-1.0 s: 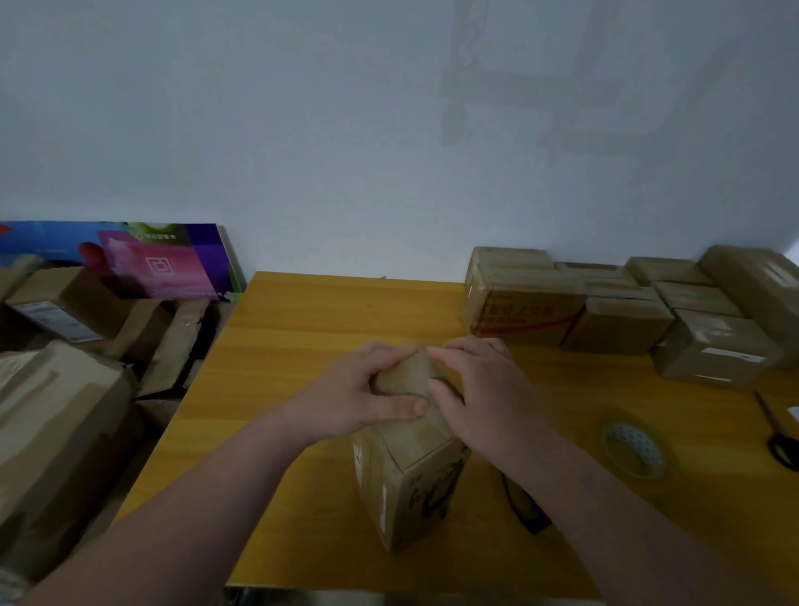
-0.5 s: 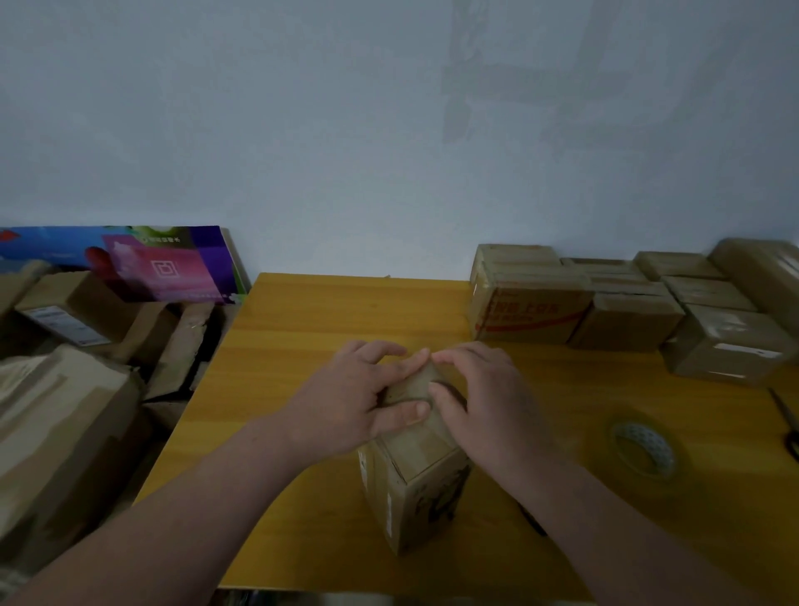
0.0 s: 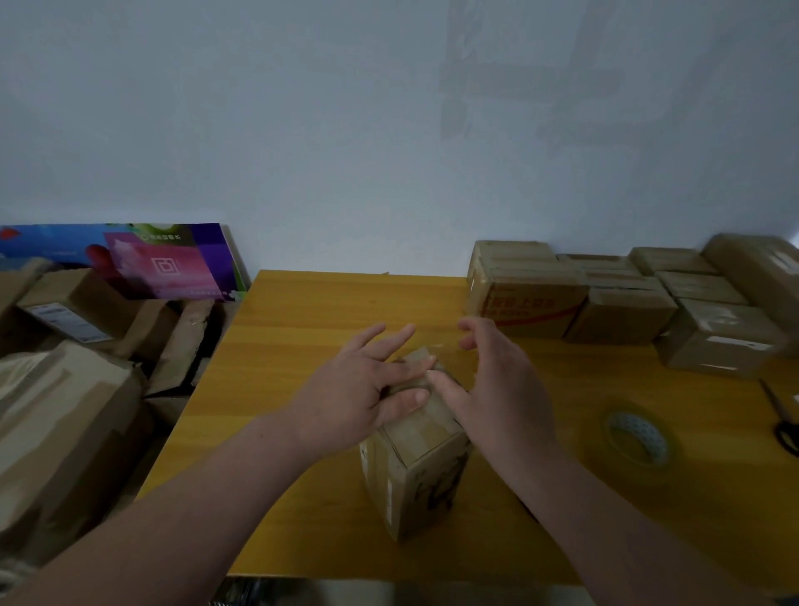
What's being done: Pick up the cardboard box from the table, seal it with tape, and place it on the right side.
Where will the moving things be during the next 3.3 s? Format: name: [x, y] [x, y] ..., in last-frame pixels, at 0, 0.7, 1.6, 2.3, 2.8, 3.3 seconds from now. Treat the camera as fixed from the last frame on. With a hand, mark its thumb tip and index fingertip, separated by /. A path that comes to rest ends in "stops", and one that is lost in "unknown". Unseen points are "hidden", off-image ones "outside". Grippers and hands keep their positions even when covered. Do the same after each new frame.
small cardboard box with black print: [415, 447] [423, 444] [414, 452] [423, 452] [421, 358] [431, 288]
left hand: [428, 393]/[439, 355] [429, 426]/[412, 383] [423, 423]/[410, 389] [454, 442]/[418, 371] [423, 329]/[372, 265] [439, 311]/[398, 273]
right hand: [423, 367]/[453, 315] [424, 429]/[447, 354] [427, 477]/[415, 340] [453, 457]/[422, 359] [491, 366]/[481, 329] [523, 311]/[519, 287]

